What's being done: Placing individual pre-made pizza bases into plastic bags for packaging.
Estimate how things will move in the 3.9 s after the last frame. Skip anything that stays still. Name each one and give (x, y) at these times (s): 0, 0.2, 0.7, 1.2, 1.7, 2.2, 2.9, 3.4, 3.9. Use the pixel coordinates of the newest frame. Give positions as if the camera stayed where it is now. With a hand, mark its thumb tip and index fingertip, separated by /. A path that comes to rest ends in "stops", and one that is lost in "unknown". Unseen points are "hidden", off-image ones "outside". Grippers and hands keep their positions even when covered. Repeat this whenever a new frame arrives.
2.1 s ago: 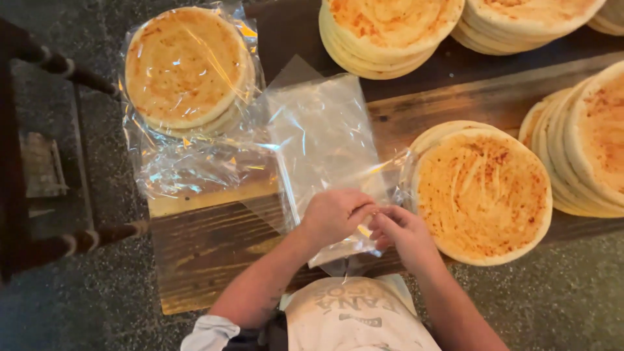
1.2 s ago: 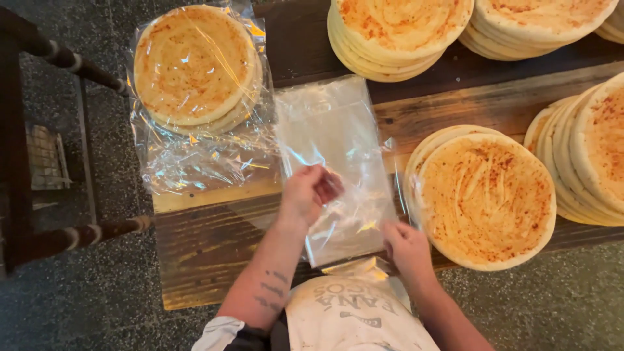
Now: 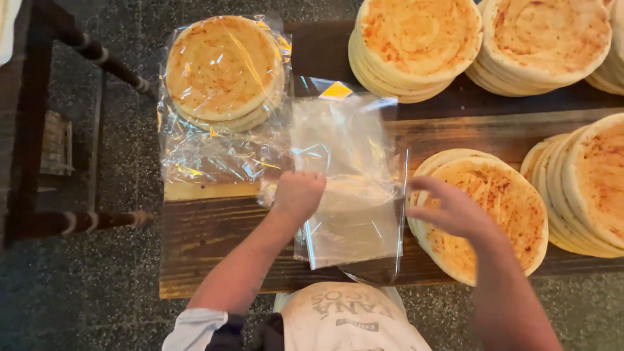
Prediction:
round pizza base with sauce: (487, 219) (476, 220) (507, 220) (358, 237) (335, 246) (333, 228) (312, 289) outside (217, 63)
clear plastic bag: (341, 171) (346, 181) (351, 171) (346, 160) (339, 155) (334, 210) (320, 253) (179, 25) (218, 93)
left hand: (313, 189)/(316, 191) (336, 200)/(341, 195) (341, 194)/(336, 195) (334, 179)/(343, 181) (306, 190)/(310, 189) (271, 267)/(270, 269) (171, 223)/(157, 241) (24, 84)/(71, 66) (241, 133)/(236, 96)
right hand: (412, 207)/(419, 185) (481, 201)/(514, 173) (534, 200)/(551, 200) (408, 254)/(408, 248) (387, 184)/(395, 187) (394, 267)/(400, 273) (516, 129)/(528, 145) (375, 54)/(362, 49) (319, 178)/(318, 159)

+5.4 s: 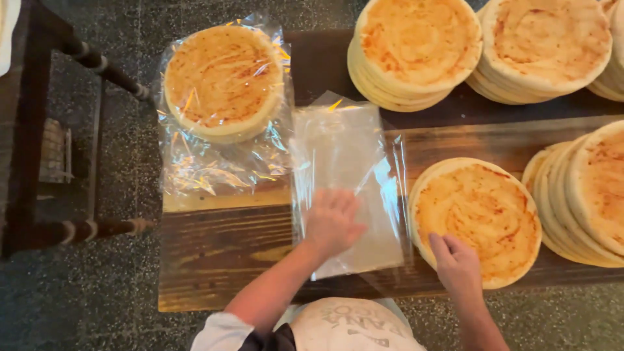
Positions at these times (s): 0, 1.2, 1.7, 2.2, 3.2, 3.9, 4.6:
clear plastic bag: (349, 190) (340, 198) (342, 210) (346, 200) (339, 194) (343, 202) (340, 155)
left hand: (362, 229)/(355, 197) (353, 270)/(348, 272) (336, 251)/(334, 259) (377, 274)/(365, 260) (374, 197)/(378, 191) (293, 214)/(305, 202) (323, 215)/(332, 213)
right hand: (429, 240)/(442, 260) (370, 276)/(405, 242) (406, 258)/(404, 261) (376, 261)/(377, 265) (389, 264)/(407, 243) (411, 234)/(416, 231) (484, 193)/(505, 161)

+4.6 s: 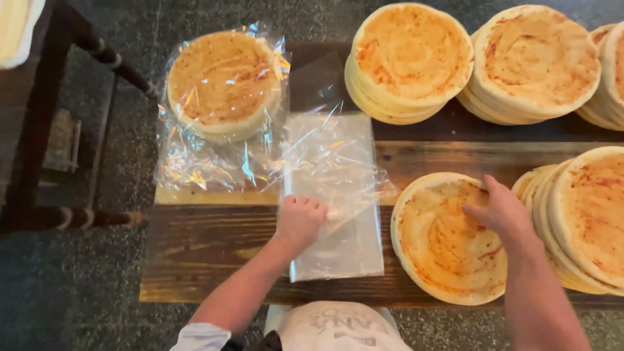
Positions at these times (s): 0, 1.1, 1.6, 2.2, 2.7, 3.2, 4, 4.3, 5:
round pizza base with sauce: (455, 239) (340, 256) (344, 240) (308, 159) (194, 64) (218, 81) stops
clear plastic bag: (331, 161) (328, 164) (345, 226) (306, 118) (207, 94) (219, 110) stops
clear plastic bag: hidden hidden hidden hidden hidden (295, 178) (326, 197) (320, 197) (316, 194)
left hand: (309, 217)/(318, 216) (310, 210)/(310, 213) (278, 291)/(276, 293) (124, 40)/(130, 56) (116, 146)/(129, 128) (264, 205)/(274, 198) (318, 289)/(323, 245) (314, 269)/(307, 231) (312, 263)/(303, 229)
right hand: (468, 208)/(491, 177) (381, 208)/(393, 193) (413, 300)/(414, 306) (446, 13)/(440, 16) (294, 143)/(291, 141) (343, 211)/(346, 212) (341, 249)/(345, 229) (330, 247)/(344, 233) (327, 248)/(329, 244)

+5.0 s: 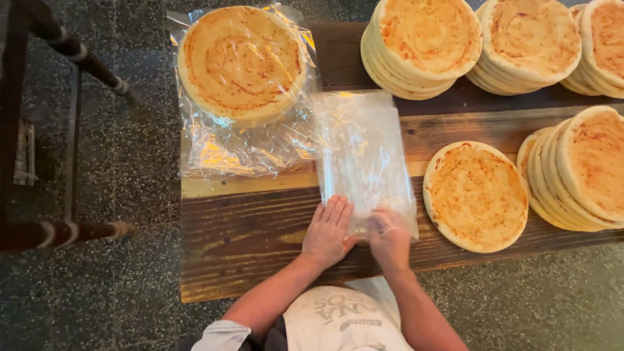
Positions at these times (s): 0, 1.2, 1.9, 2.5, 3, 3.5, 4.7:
round pizza base with sauce: (476, 197) (476, 197) (476, 197) (476, 197) (476, 197) (476, 197) (408, 224)
clear plastic bag: (365, 168) (497, 176) (444, 134) (384, 178) (355, 148) (369, 166) (358, 156)
left hand: (360, 237)/(350, 204) (442, 220)/(428, 222) (463, 192)/(450, 182) (391, 146)/(393, 155) (359, 192)/(367, 190) (320, 182)/(321, 176) (396, 156)/(387, 158)
right hand: (368, 222)/(370, 218) (535, 164)/(536, 160) (438, 203)/(443, 205) (424, 233)/(428, 239) (428, 191)/(445, 171) (435, 190)/(440, 188) (465, 238)/(466, 232)

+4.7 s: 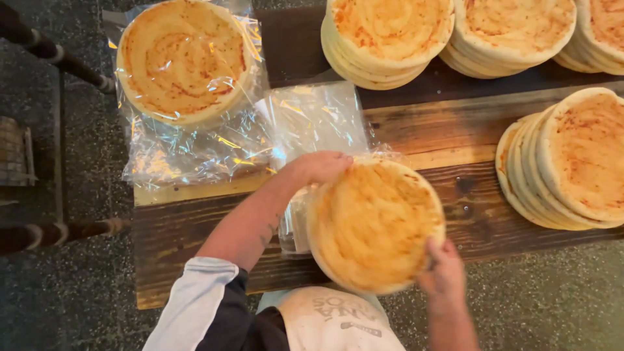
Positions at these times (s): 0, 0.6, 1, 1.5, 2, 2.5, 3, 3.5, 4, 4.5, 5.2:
round pizza base with sauce: (375, 225) (355, 221) (352, 211) (318, 223) outside (180, 50) stops
clear plastic bag: (317, 156) (330, 141) (350, 207) (311, 169) (160, 4) (189, 89) stops
clear plastic bag: hidden hidden hidden hidden hidden hidden hidden (489, 150) (481, 150) (481, 155) (502, 164)
stack of clear plastic bags: (317, 146) (317, 146) (317, 146) (317, 146) (317, 146) (317, 146) (413, 183) (460, 161) stops
left hand: (349, 157)/(347, 158) (295, 194)/(294, 186) (305, 291)/(301, 294) (123, 101)/(116, 137) (16, 81)/(37, 81) (231, 179)/(233, 185) (377, 199)/(370, 204) (486, 234)/(493, 228) (497, 234)/(481, 229) (446, 219)/(446, 222) (450, 219)/(442, 180)
right hand: (429, 242)/(432, 235) (405, 183)/(408, 182) (425, 288)/(426, 289) (435, 65)/(471, 71) (277, 72)/(277, 79) (342, 148)/(360, 149) (456, 188)/(459, 199) (471, 233)/(469, 233) (479, 262)/(473, 251) (481, 238)/(479, 234) (465, 254)/(486, 263)

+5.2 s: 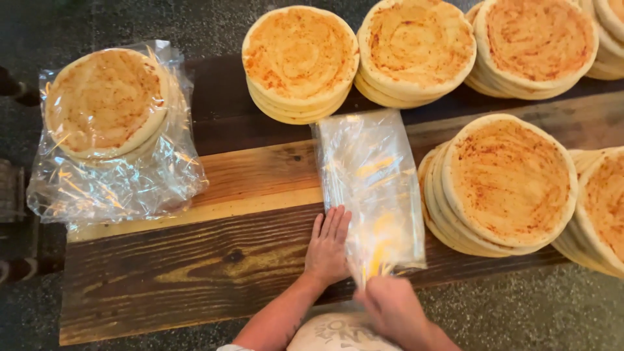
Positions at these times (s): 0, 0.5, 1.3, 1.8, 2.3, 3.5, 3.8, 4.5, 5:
round pizza base with sauce: (300, 55) (300, 55) (300, 55) (300, 55) (300, 55) (300, 55) (300, 55) (300, 56) (330, 46)
clear plastic bag: (375, 200) (422, 274) (280, 196) (274, 217) (268, 246) (278, 190) (263, 177) (248, 158) (242, 154)
left hand: (362, 252)/(348, 213) (342, 244)/(356, 229) (331, 225)/(323, 204) (321, 219)/(326, 224) (317, 221)/(312, 216) (278, 176)/(277, 170) (193, 152)/(191, 145) (246, 227)/(252, 230) (269, 218)/(272, 213)
right hand: (359, 289)/(380, 298) (472, 236)/(492, 220) (339, 219)/(344, 225) (339, 220)/(340, 239) (335, 232)/(337, 227) (327, 208)/(334, 204) (362, 166)/(362, 166) (325, 46)/(348, 17) (378, 56)/(383, 23)

